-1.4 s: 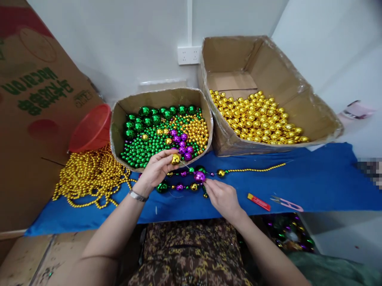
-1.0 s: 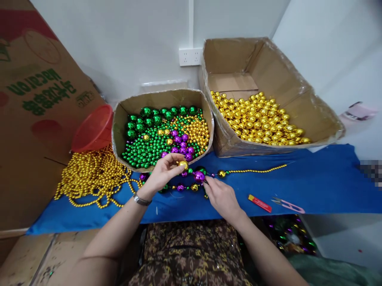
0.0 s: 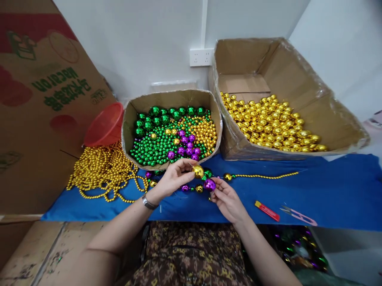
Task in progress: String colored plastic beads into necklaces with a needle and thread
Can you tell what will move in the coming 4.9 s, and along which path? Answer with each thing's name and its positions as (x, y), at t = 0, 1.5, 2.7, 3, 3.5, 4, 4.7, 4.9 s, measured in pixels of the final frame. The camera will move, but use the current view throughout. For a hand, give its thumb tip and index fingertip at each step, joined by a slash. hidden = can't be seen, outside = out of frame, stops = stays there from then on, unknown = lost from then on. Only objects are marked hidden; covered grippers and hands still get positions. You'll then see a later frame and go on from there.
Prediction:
large gold bead: (198, 172) (200, 176) (198, 171) (218, 184) (229, 188) (240, 192) stops
large purple bead: (209, 185) (213, 188) (212, 183) (222, 190) (227, 197) stops
small purple bead: hidden hidden (190, 165) (205, 172) (228, 182) (248, 191) stops
long beading needle: hidden (190, 167) hidden hidden hidden (310, 169) (348, 167) (350, 169)
multicolored bead necklace: (185, 188) (185, 188) (185, 188) (185, 188) (185, 188) (186, 188) (177, 185) (186, 186)
left hand: (195, 172)/(196, 163) (155, 134)/(155, 131) (193, 168)/(190, 162) (216, 180)/(217, 179) (240, 168)/(238, 168) (227, 200)/(226, 192) (201, 202)/(205, 184) (185, 196)/(188, 181)
right hand: (214, 188)/(211, 180) (219, 187)/(214, 179) (220, 186)/(216, 178) (227, 194)/(222, 184) (238, 186)/(231, 181) (292, 179)/(276, 175) (320, 172)/(314, 175) (326, 174)/(318, 175)

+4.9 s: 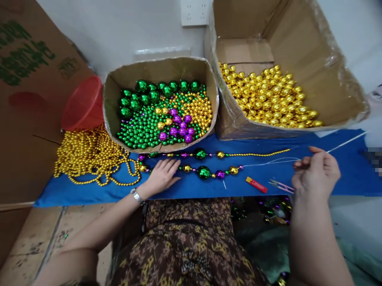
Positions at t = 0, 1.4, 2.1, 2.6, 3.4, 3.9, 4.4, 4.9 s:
large green bead: hidden (127, 106) (177, 131) (189, 145) (200, 151) (223, 152) (224, 151) (226, 153)
long beading needle: (346, 142) (217, 144) (193, 152) (200, 160) (206, 162) (213, 140) stops
left hand: (179, 176)/(182, 163) (138, 105)/(131, 104) (175, 128)/(175, 120) (196, 153)/(183, 130) (206, 161)/(188, 129) (205, 123)/(207, 124) (202, 126)/(207, 128) (203, 119)/(204, 118)
right hand: (320, 148)/(312, 150) (226, 165)/(219, 160) (209, 169)/(203, 164) (208, 170)/(201, 166) (212, 170)/(206, 166) (227, 166)/(221, 166) stops

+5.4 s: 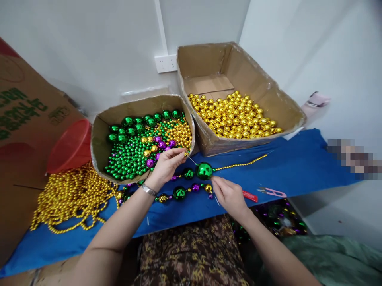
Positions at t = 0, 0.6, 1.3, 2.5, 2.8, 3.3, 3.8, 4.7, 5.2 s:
large green bead: (204, 171) (214, 170) hidden (201, 178) stops
small gold bead: (186, 153) (202, 160) hidden (217, 168) (217, 168) hidden hidden hidden hidden
long beading needle: (194, 161) (205, 164) hidden (276, 172) (264, 173) (262, 188) (243, 183) (192, 169) (191, 170)
multicolored bead necklace: (164, 199) (164, 199) (166, 197) (182, 191) (181, 192) (173, 199) (176, 195) stops
left hand: (185, 154)/(185, 150) (204, 161)/(199, 152) (225, 179)/(224, 181) (217, 156)/(215, 160) (211, 152)/(209, 154) (208, 138)/(206, 142) (190, 125)/(188, 129) (176, 165)/(178, 164) (177, 167)/(179, 165)
right hand: (213, 181)/(209, 182) (223, 176)/(220, 175) (225, 174)/(221, 174) (294, 157)/(293, 162) (278, 156)/(277, 159) (260, 165)/(256, 164) (245, 166)/(242, 164) (201, 182)/(194, 173) (199, 182)/(192, 174)

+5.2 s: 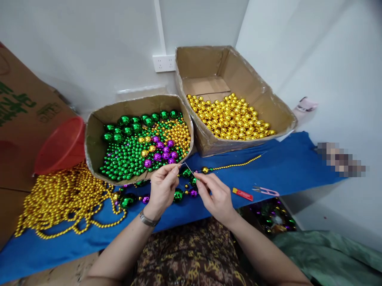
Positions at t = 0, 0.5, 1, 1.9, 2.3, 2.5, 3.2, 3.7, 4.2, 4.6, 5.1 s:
large purple bead: hidden hidden hidden hidden hidden hidden (166, 159) (165, 160) (163, 162) (170, 168) (169, 168)
long beading needle: (191, 171) (190, 171) (188, 173) (226, 178) (218, 154) (206, 156) (181, 171) (182, 171) (184, 172) (185, 175) (184, 178)
left hand: (178, 168)/(179, 166) (179, 168)/(179, 166) (181, 168)/(183, 166) (178, 166)/(178, 169) (182, 184)/(182, 186) (168, 158)/(171, 153) (170, 164)/(166, 152) (169, 165)/(167, 153) (167, 165)/(167, 152) (175, 172)/(171, 161) (175, 169)/(170, 163)
right hand: (199, 182)/(192, 174) (199, 182)/(191, 173) (196, 183)/(189, 175) (203, 175)/(196, 174) (213, 165)/(209, 169) (205, 174)/(199, 169) (195, 186)/(189, 181) (198, 184)/(192, 179) (199, 184)/(193, 179) (199, 182)/(193, 178) (196, 185)/(191, 182)

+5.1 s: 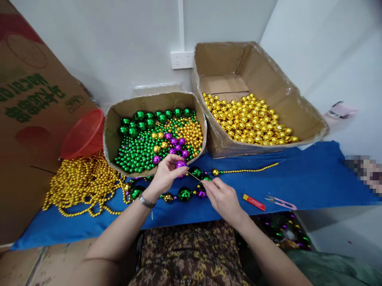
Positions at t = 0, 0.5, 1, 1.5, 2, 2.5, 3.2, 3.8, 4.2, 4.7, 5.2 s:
large purple bead: (180, 166) (178, 165) (178, 167) (179, 168) (179, 168) (172, 162) hidden hidden hidden hidden hidden
large purple bead: hidden hidden hidden hidden hidden hidden (177, 152) (177, 156) (179, 157) (183, 163) (187, 168)
left hand: (187, 167)/(182, 160) (185, 167)/(179, 160) (184, 171)/(180, 160) (181, 171)/(182, 159) (181, 171)/(183, 159) (175, 163)/(175, 153) (174, 150)/(176, 147) (177, 155)/(173, 152) (179, 157)/(174, 153) (188, 167)/(176, 156) (192, 174)/(179, 154)
right hand: (206, 186)/(201, 182) (204, 187)/(198, 183) (204, 187)/(197, 182) (203, 188)/(196, 185) (201, 189)/(194, 187) (209, 185)/(203, 181) (207, 186)/(201, 181) (205, 188)/(199, 184) (205, 189)/(199, 185) (203, 189)/(197, 185) (201, 187)/(195, 183)

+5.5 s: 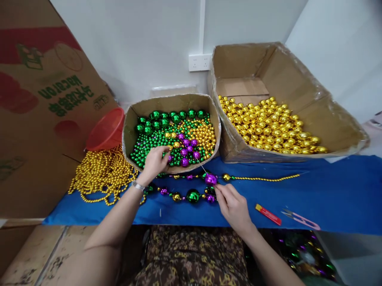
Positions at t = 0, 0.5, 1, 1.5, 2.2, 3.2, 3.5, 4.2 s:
large purple bead: (211, 180) (205, 184) (206, 184) (208, 183) (217, 181) (251, 186) (241, 196) hidden
small green bead: hidden (171, 153) (186, 161) (187, 161) (208, 173) (250, 180) hidden hidden
long beading needle: (202, 168) (195, 172) (198, 173) (199, 172) (209, 174) hidden hidden (298, 178)
multicolored bead necklace: (177, 197) (177, 197) (177, 197) (177, 197) (177, 197) (177, 197) (177, 197) (199, 196)
left hand: (171, 154)/(172, 151) (171, 152)/(171, 150) (185, 160)/(188, 156) (185, 159)/(188, 156) (207, 171)/(206, 165) (252, 178)/(253, 176) (246, 191)/(247, 192) (248, 187)/(245, 190)
right hand: (216, 190)/(212, 186) (212, 192)/(207, 189) (214, 192)/(209, 189) (216, 192)/(211, 188) (227, 191)/(221, 186) (259, 194)/(255, 186) (243, 199)/(241, 188) (304, 171)/(298, 174)

